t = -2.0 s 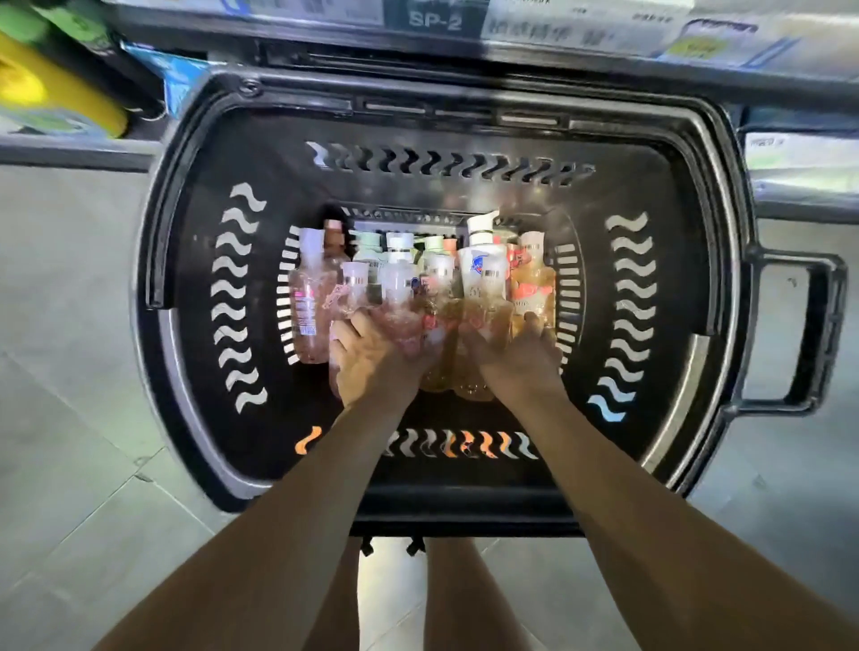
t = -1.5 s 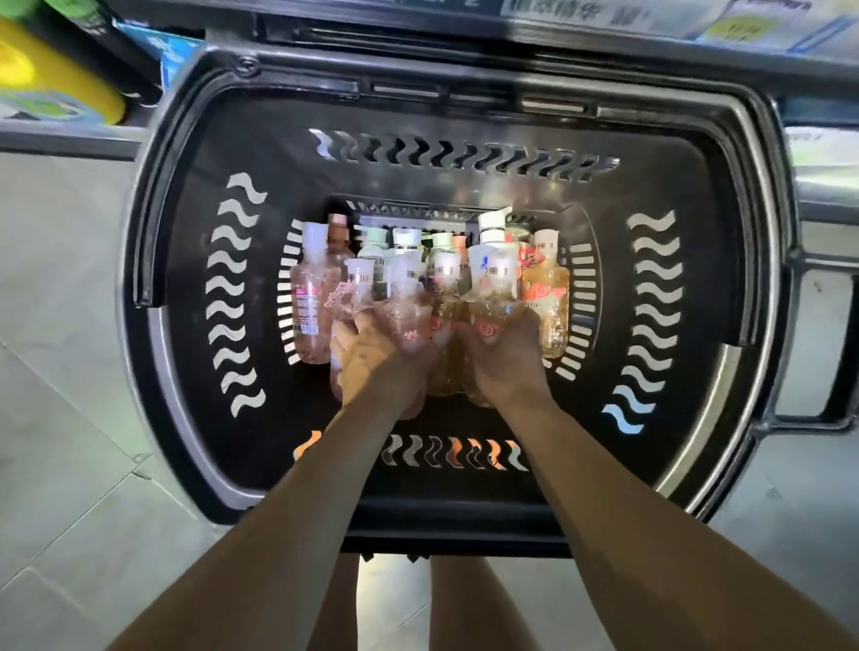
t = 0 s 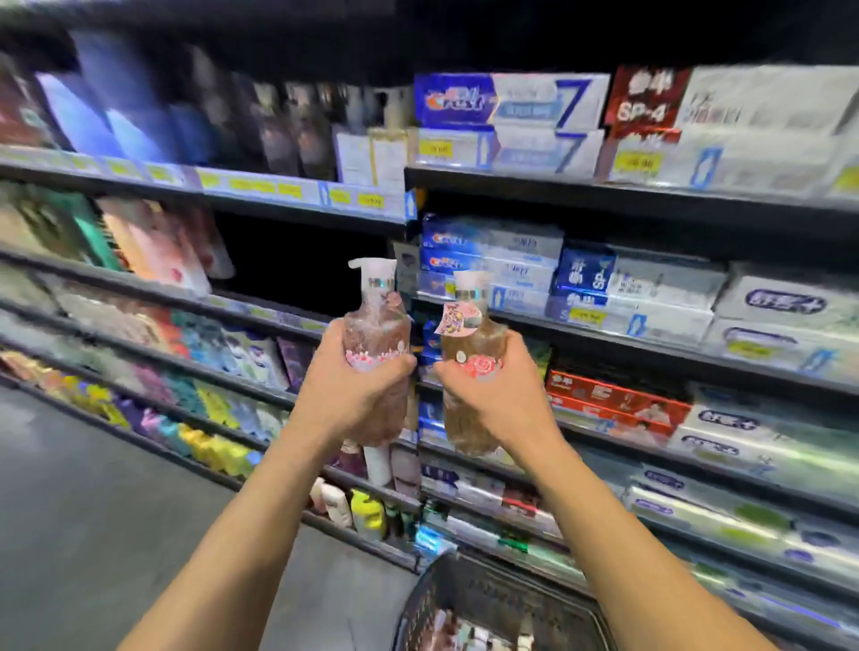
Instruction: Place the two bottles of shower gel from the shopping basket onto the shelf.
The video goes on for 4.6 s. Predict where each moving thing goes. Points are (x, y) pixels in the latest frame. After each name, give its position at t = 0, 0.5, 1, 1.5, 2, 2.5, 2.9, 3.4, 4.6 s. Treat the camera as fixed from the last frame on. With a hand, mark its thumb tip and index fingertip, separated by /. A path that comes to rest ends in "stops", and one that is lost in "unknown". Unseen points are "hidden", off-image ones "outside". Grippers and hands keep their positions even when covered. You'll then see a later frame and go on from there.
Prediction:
pink shower gel pump bottle: (377, 360) (123, 248) outside (43, 127) (126, 106) (140, 97) (195, 124) (205, 129) (242, 120)
amber shower gel pump bottle: (472, 365) (304, 257) (129, 199) (174, 147) (203, 130) (196, 120) (205, 119) (213, 122) (199, 114)
left hand: (409, 361)/(379, 334) (154, 245)/(118, 208) outside (60, 124)/(53, 98) (137, 120)/(136, 80) (145, 126)/(151, 88) (191, 141)/(202, 108) (209, 150)/(210, 141) (194, 150)/(195, 155)
right hand: (439, 370)/(472, 341) (240, 263)/(277, 223) (56, 199)/(98, 167) (118, 140)/(152, 113) (154, 122)/(190, 102) (145, 112)/(187, 90) (151, 112)/(198, 88) (162, 118)/(202, 91) (150, 119)/(186, 77)

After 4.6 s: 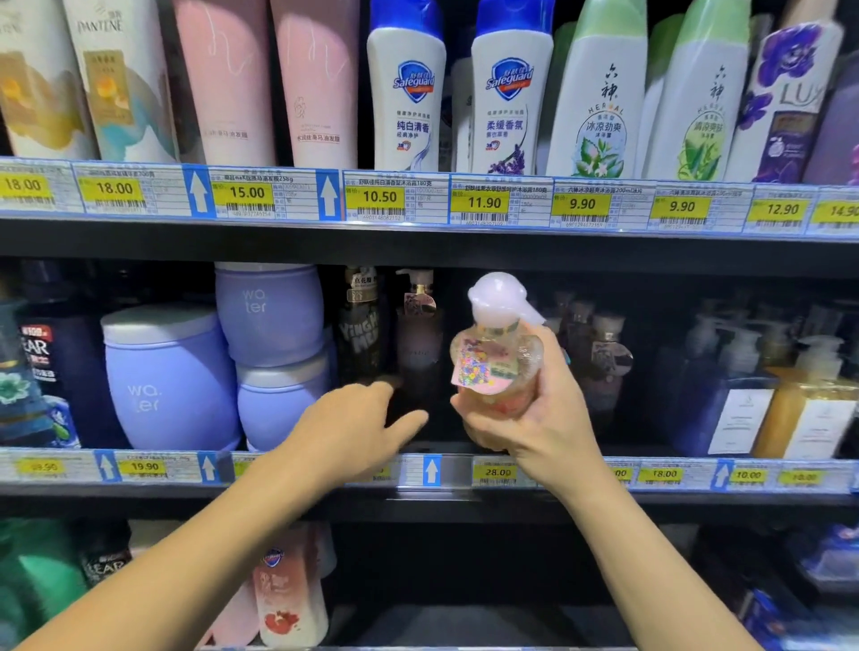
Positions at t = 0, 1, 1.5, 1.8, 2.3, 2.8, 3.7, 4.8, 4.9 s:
amber shower gel pump bottle: (498, 372) (468, 375) (463, 346) (464, 343) (474, 333) stops
left hand: (423, 414)/(388, 411) (394, 440)/(370, 465) (396, 442)/(371, 466) (398, 439)/(374, 464) (395, 441)/(373, 467) (631, 559)/(574, 511) outside outside outside
right hand: (450, 401)/(493, 321) (455, 398)/(489, 367) (451, 364)/(487, 326) (447, 360)/(488, 324) (438, 404)/(487, 408) (716, 589)/(757, 550) outside outside outside

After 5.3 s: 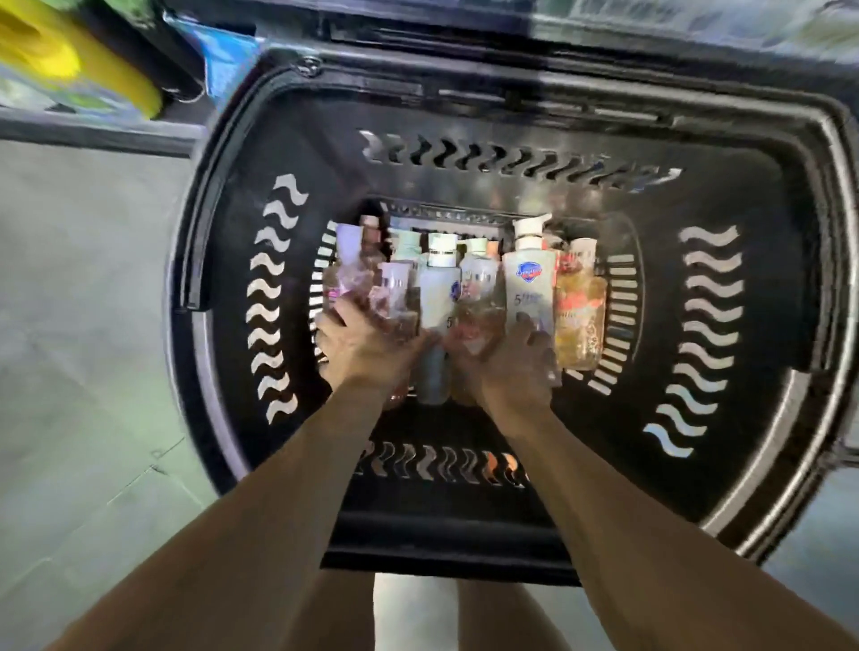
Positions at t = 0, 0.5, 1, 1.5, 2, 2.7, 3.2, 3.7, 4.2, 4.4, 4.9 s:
amber shower gel pump bottle: (476, 329) (478, 329) (539, 329) hidden hidden hidden hidden hidden hidden hidden hidden
left hand: (441, 330)/(340, 303) (436, 333)/(385, 328) (437, 359)/(410, 336) unknown
right hand: (445, 330)/(523, 317) (446, 335)/(513, 335) (520, 344)/(534, 319) unknown

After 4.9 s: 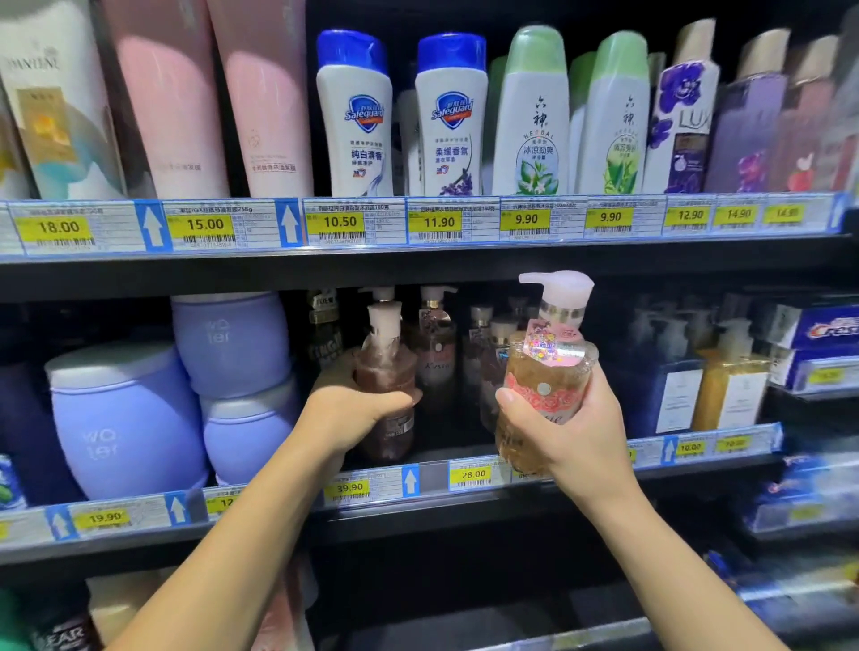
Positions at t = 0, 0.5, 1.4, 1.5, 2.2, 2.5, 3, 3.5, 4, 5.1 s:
amber shower gel pump bottle: (544, 383) (513, 381) (459, 389) (459, 389) (442, 380) (439, 372) (439, 372) (439, 372) hidden hidden
left hand: (416, 400)/(397, 371) (421, 378)/(403, 354) (372, 468)/(360, 480) (368, 468)/(358, 479) (375, 453)/(362, 471) (360, 484)/(355, 477) (391, 433)/(373, 455) (609, 512)/(554, 493) outside outside
right hand: (508, 400)/(532, 359) (472, 403)/(499, 361) (421, 415)/(469, 396) (420, 412)/(471, 392) (445, 399)/(474, 398) (454, 397)/(472, 403) (458, 431)/(501, 415) (694, 557)/(744, 537) outside outside

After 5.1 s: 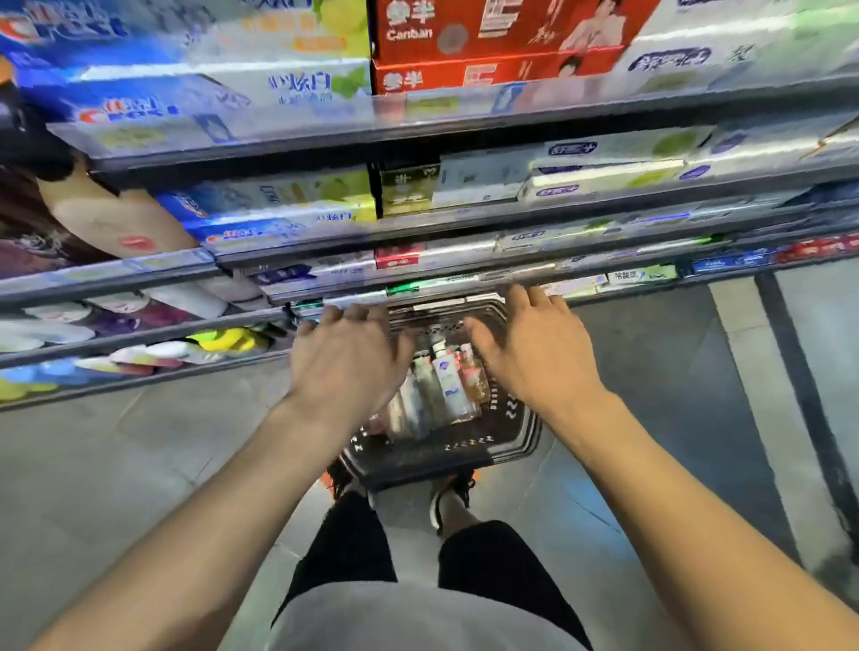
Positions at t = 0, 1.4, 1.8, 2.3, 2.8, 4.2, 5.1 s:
pink shower gel pump bottle: hidden (365, 396) (368, 400) (375, 403) (390, 408) hidden hidden
amber shower gel pump bottle: (474, 376) (472, 369) (469, 369) (465, 372) (450, 372) hidden hidden
left hand: (408, 327)/(380, 326) (385, 392)/(358, 386) (388, 393)/(359, 393) (392, 398)/(372, 397) (411, 402)/(383, 394) unknown
right hand: (474, 319)/(510, 300) (466, 375)/(486, 363) (474, 380)/(487, 361) (457, 379)/(477, 364) (438, 380)/(457, 364) unknown

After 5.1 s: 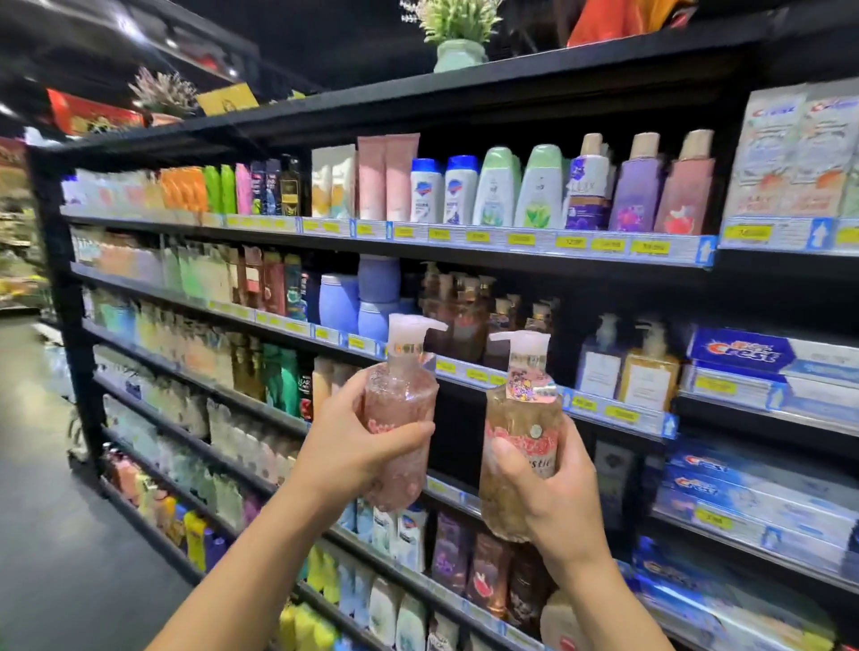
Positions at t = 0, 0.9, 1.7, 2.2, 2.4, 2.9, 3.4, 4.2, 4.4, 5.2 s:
pink shower gel pump bottle: (399, 419) (381, 307) (417, 312) (426, 319) (422, 317) (421, 318) (421, 318) (421, 318) (421, 318) hidden
amber shower gel pump bottle: (522, 440) (448, 326) (463, 324) (461, 321) (460, 320) (453, 321) (457, 330) (457, 326) (457, 326) hidden
left hand: (429, 434)/(412, 385) (394, 315)/(393, 289) (414, 328)/(425, 309) (419, 327)/(433, 313) (417, 324)/(430, 312) (404, 344)/(405, 354) (405, 347)/(401, 357) (404, 351)/(399, 357) (403, 370)/(405, 352) (621, 628)/(602, 573)
right hand: (496, 453)/(519, 402) (427, 324)/(449, 309) (437, 319)/(467, 310) (438, 321)/(464, 309) (437, 319)/(464, 307) (430, 334)/(454, 305) (435, 340)/(462, 328) (431, 360)/(477, 352) (427, 384)/(483, 387) outside

